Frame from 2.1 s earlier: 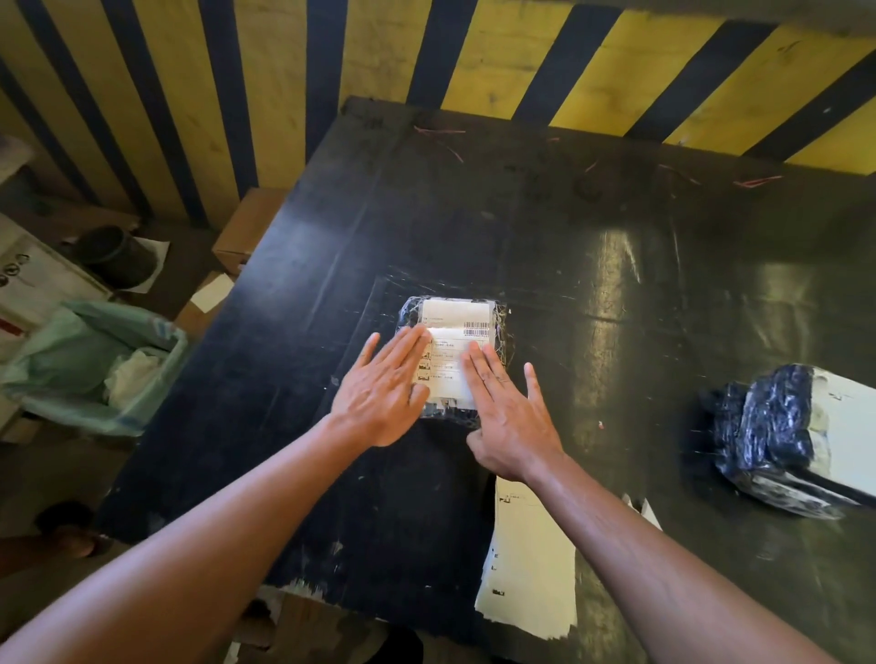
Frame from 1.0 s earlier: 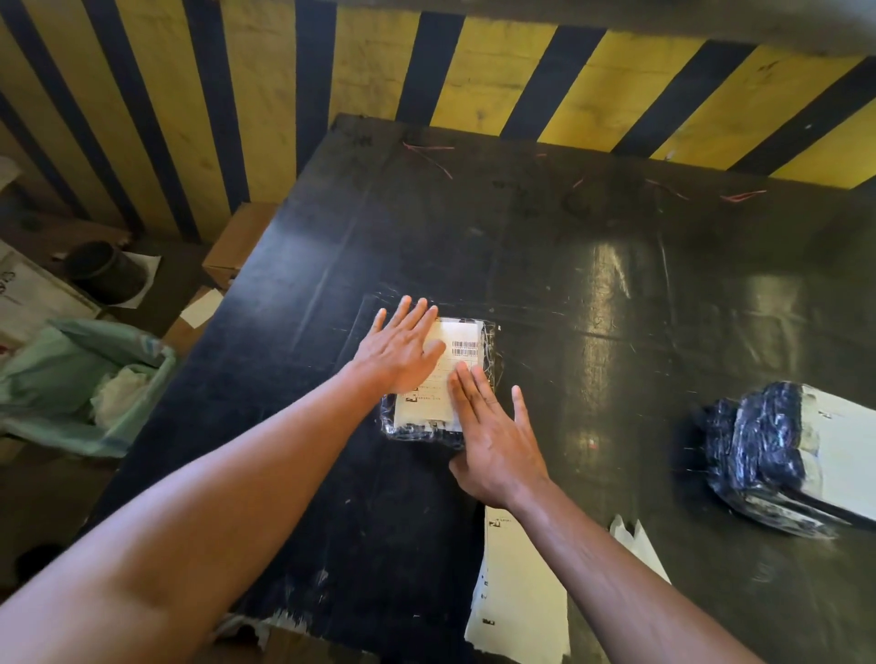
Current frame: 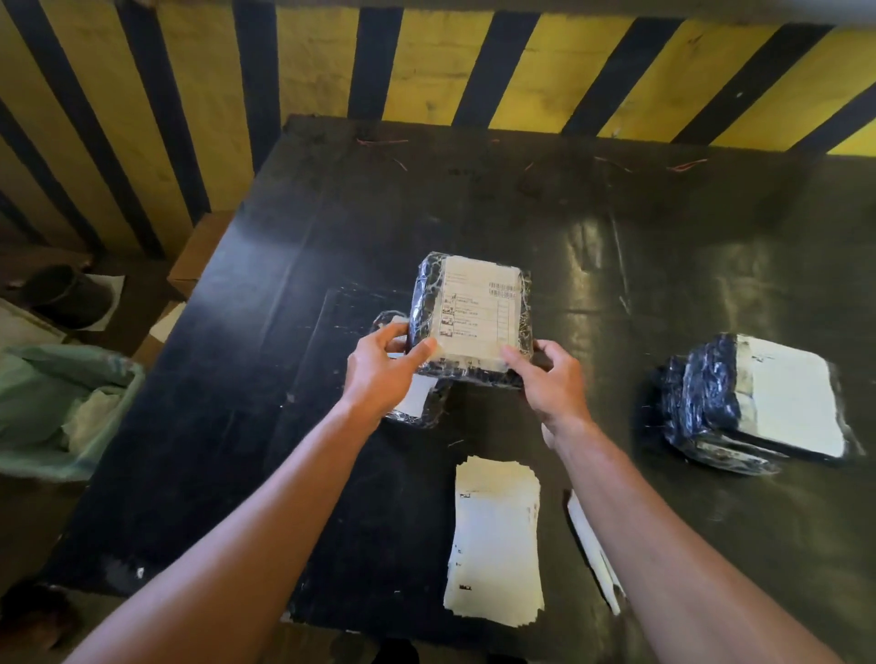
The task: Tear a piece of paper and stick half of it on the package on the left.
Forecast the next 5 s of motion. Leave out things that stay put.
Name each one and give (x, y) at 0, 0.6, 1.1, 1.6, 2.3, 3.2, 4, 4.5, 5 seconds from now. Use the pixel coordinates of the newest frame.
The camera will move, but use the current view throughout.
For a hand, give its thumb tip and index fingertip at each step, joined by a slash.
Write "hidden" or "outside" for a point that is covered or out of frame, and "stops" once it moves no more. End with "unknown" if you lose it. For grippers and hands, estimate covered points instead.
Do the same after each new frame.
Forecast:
black plastic-wrapped package: (471, 318) (621, 384) (608, 386) stops
white label with small print: (495, 541) (495, 541) (495, 541) (494, 535) (503, 529) (508, 456) (512, 460) (510, 463) (558, 452)
left hand: (434, 335)/(417, 325) (564, 406)/(547, 389) (532, 414)/(519, 398) (467, 540)/(449, 526) (476, 541)/(448, 522) (493, 435)/(503, 418) (495, 433)/(513, 418) (495, 434)/(512, 427) (554, 452)/(545, 430)
right hand: (506, 348)/(515, 346) (633, 421)/(640, 411) (631, 439)/(659, 420) (512, 529)/(537, 537) (528, 539)/(537, 545) (607, 436)/(590, 433) (612, 423)/(608, 445) (605, 433)/(601, 451) (580, 447)/(586, 463)

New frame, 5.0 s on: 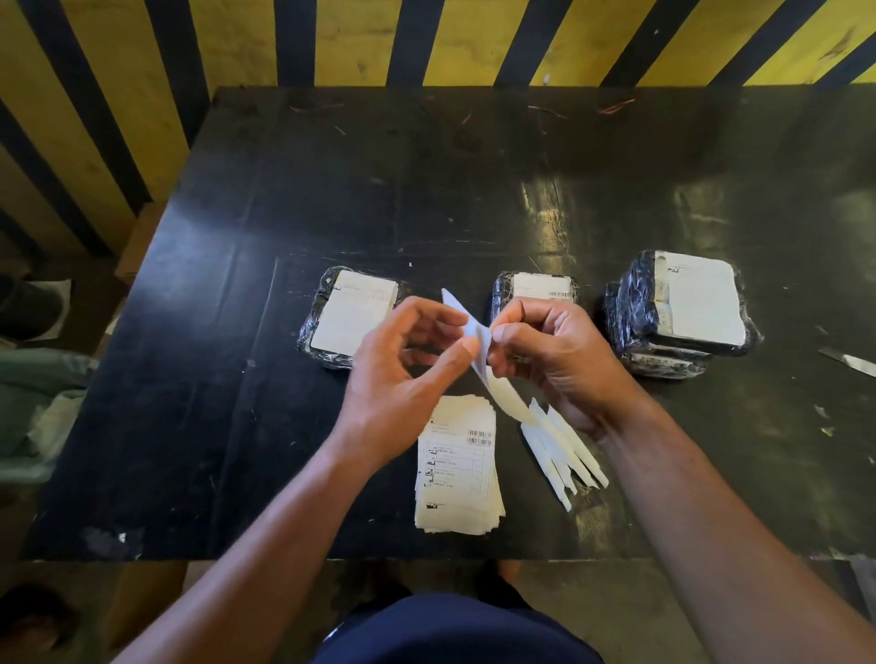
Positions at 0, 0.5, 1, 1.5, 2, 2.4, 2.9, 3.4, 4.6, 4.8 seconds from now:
white label with small print: (479, 349) (500, 400) (431, 338) (370, 351) (451, 397) (472, 397) (465, 380) (449, 359) (346, 302) (346, 303)
white label backing paper: hidden hidden (498, 346) (603, 346) (562, 421) (571, 427) (587, 434) hidden hidden hidden
left hand: (468, 342)/(461, 326) (463, 352)/(466, 354) (381, 341)/(392, 343) (320, 338)/(331, 336) (401, 377)/(411, 383) (424, 374)/(435, 382) (421, 365)/(432, 366) (380, 347)/(393, 349) (332, 292)/(323, 299) (332, 296)/(325, 300)
right hand: (490, 334)/(492, 344) (481, 350)/(480, 355) (539, 348)/(539, 343) (636, 350)/(639, 354) (574, 426)/(581, 430) (580, 442)/(581, 430) (467, 410)/(490, 409) (478, 361)/(482, 366) (381, 312)/(384, 318) (380, 312)/(385, 319)

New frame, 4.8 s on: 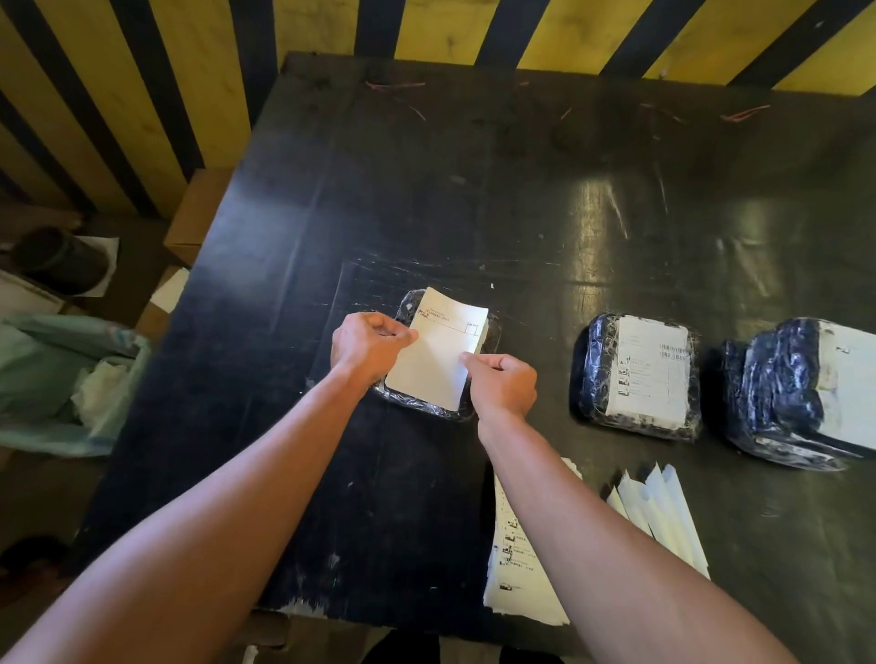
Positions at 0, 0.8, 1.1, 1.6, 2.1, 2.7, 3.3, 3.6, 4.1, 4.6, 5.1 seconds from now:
left hand: (413, 328)/(405, 332) (417, 329)/(380, 323) (415, 333)/(390, 328) (405, 334)/(386, 325) (407, 345)/(391, 321) (408, 355)/(414, 314) (416, 367)/(419, 325) (417, 368)/(420, 326) (416, 372)/(421, 329) (393, 456)/(399, 392) (401, 410)/(402, 366)
right hand: (468, 354)/(473, 364) (465, 349)/(498, 358) (468, 348)/(492, 353) (467, 341)/(488, 346) (443, 370)/(460, 323) (455, 340)/(469, 295) (442, 401)/(450, 345) (464, 436)/(467, 377) (444, 475)/(446, 403) (451, 444)/(447, 369) (449, 445)/(450, 368)

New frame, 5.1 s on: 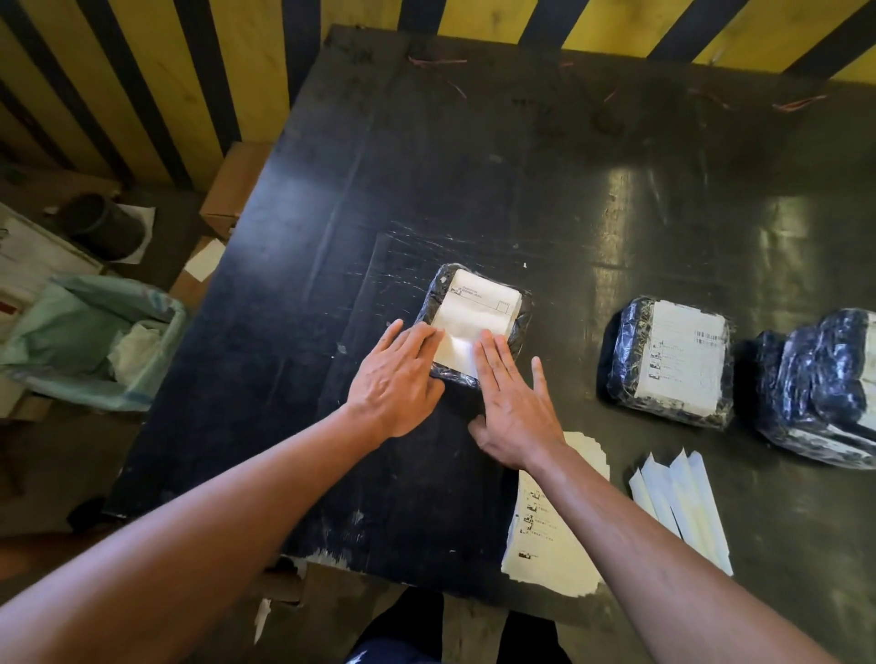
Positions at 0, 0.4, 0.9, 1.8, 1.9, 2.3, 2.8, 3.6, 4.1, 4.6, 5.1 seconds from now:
black plastic-wrapped package: (471, 323) (471, 323) (471, 323) (471, 323) (471, 326) (464, 305) (494, 242) (710, 337) (735, 353) (753, 377) (753, 377)
white label with small print: (474, 322) (474, 322) (474, 322) (474, 322) (472, 323) (472, 295) (495, 228) (708, 331) (737, 351) (751, 367) (751, 367)
white label with barcodes: (547, 527) (547, 527) (547, 527) (547, 527) (547, 527) (547, 527) (547, 527) (547, 527) (547, 527) (547, 527) (568, 511)
left hand: (434, 374)/(435, 334) (451, 362)/(451, 309) (450, 339)/(450, 301) (424, 312)/(413, 305) (415, 322)/(424, 333) (418, 374)/(422, 347) (449, 392)/(454, 341) (639, 369)/(617, 333) (656, 381)/(636, 336) (536, 444)/(517, 422) (547, 517)/(513, 485)
right hand: (478, 414)/(484, 338) (478, 414)/(483, 336) (480, 415)/(484, 336) (502, 354)/(532, 353) (491, 345)/(502, 364) (488, 315)/(491, 343) (512, 235)/(518, 261) (718, 356)/(723, 361) (736, 386)/(754, 374) (656, 493)/(662, 489) (591, 505)/(604, 518)

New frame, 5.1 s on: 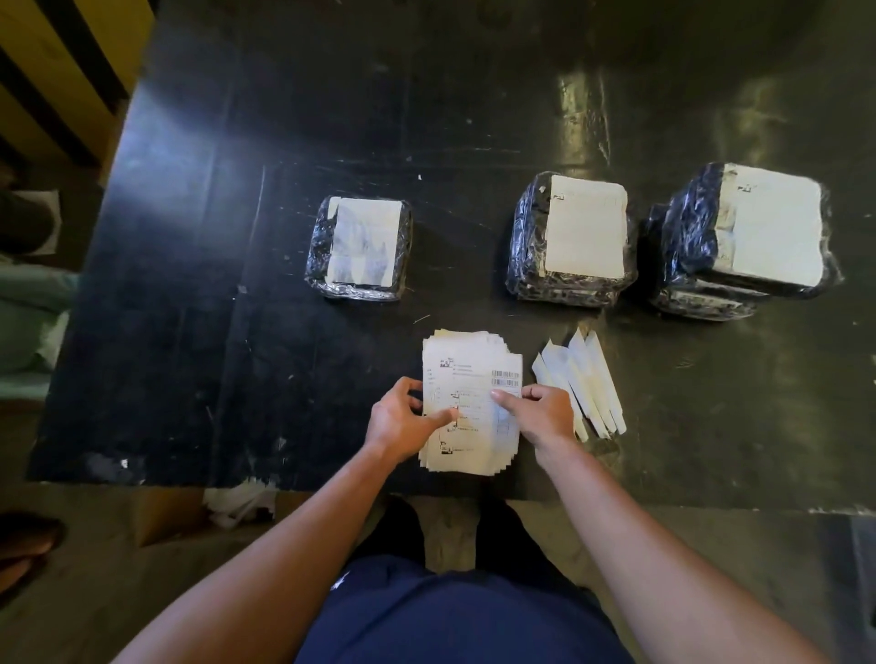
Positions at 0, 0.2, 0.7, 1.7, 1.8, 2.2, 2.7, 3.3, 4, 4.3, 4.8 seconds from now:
white label with barcodes: (475, 403) (485, 399) (481, 370) (446, 341) (448, 343) (454, 343) (502, 355) (500, 357) (471, 328) (444, 307) (406, 296)
white label backing paper: hidden hidden hidden hidden hidden hidden hidden hidden (497, 347) (498, 313) (577, 318)
left hand: (452, 410)/(423, 389) (447, 406)/(422, 388) (459, 339)/(452, 334) (416, 309)/(428, 294) (417, 309)/(430, 295) (427, 306)/(424, 285) (489, 325)/(480, 304) (457, 318)/(464, 314) (430, 317)/(439, 328) (393, 307)/(404, 315) (319, 287)/(335, 280)
right hand: (492, 393)/(505, 402) (505, 391)/(510, 396) (500, 370)/(497, 369) (533, 292)/(524, 312) (531, 292)/(525, 311) (522, 298)/(519, 315) (485, 309)/(486, 317) (473, 327)/(472, 331) (493, 316)/(489, 329) (536, 307)/(535, 310) (647, 314)/(648, 314)

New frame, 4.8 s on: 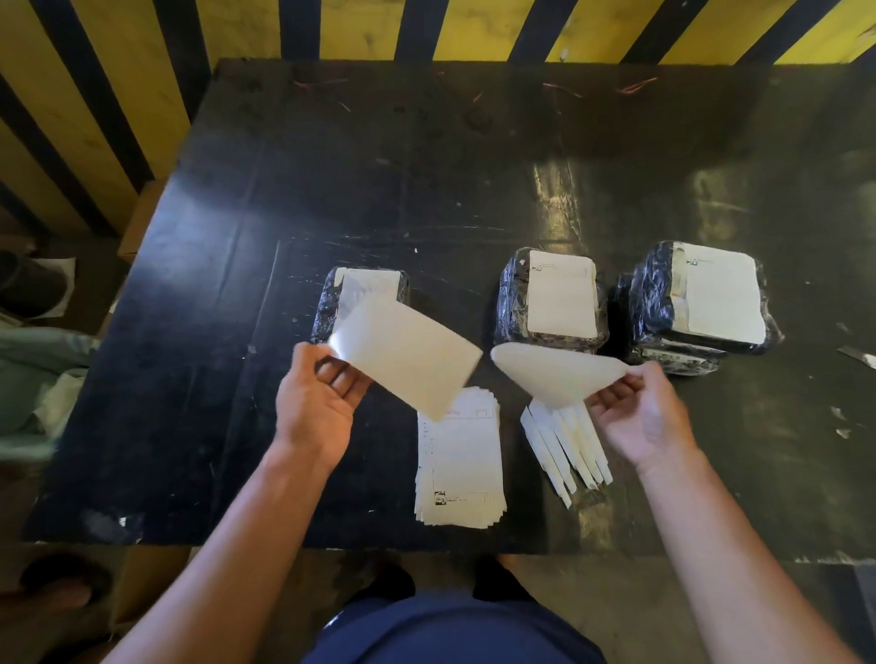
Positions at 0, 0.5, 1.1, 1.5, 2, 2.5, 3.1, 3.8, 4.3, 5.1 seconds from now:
white label with barcodes: (405, 353) (437, 395) (474, 391) (453, 374) (440, 367) (381, 337) (359, 299) (360, 301) (354, 295) (354, 295)
white label backing paper: (558, 372) (571, 405) (568, 402) (556, 401) (556, 401) (556, 401) (556, 401) (556, 401) (556, 401) hidden
left hand: (330, 346)/(344, 340) (388, 382)/(395, 390) (426, 373)/(441, 378) (414, 368)/(429, 368) (386, 356)/(390, 358) (348, 341)/(349, 348) (339, 297)/(332, 302) (338, 305)/(323, 300) (364, 342)/(353, 303) (369, 366)/(354, 303)
right hand: (616, 368)/(617, 368) (591, 412)/(597, 416) (562, 427)/(568, 411) (460, 406)/(475, 402) (474, 367)/(479, 370) (415, 336)/(416, 340) (390, 299)/(393, 302) (393, 304)/(398, 306) (356, 306)/(362, 274) (397, 319)/(402, 286)

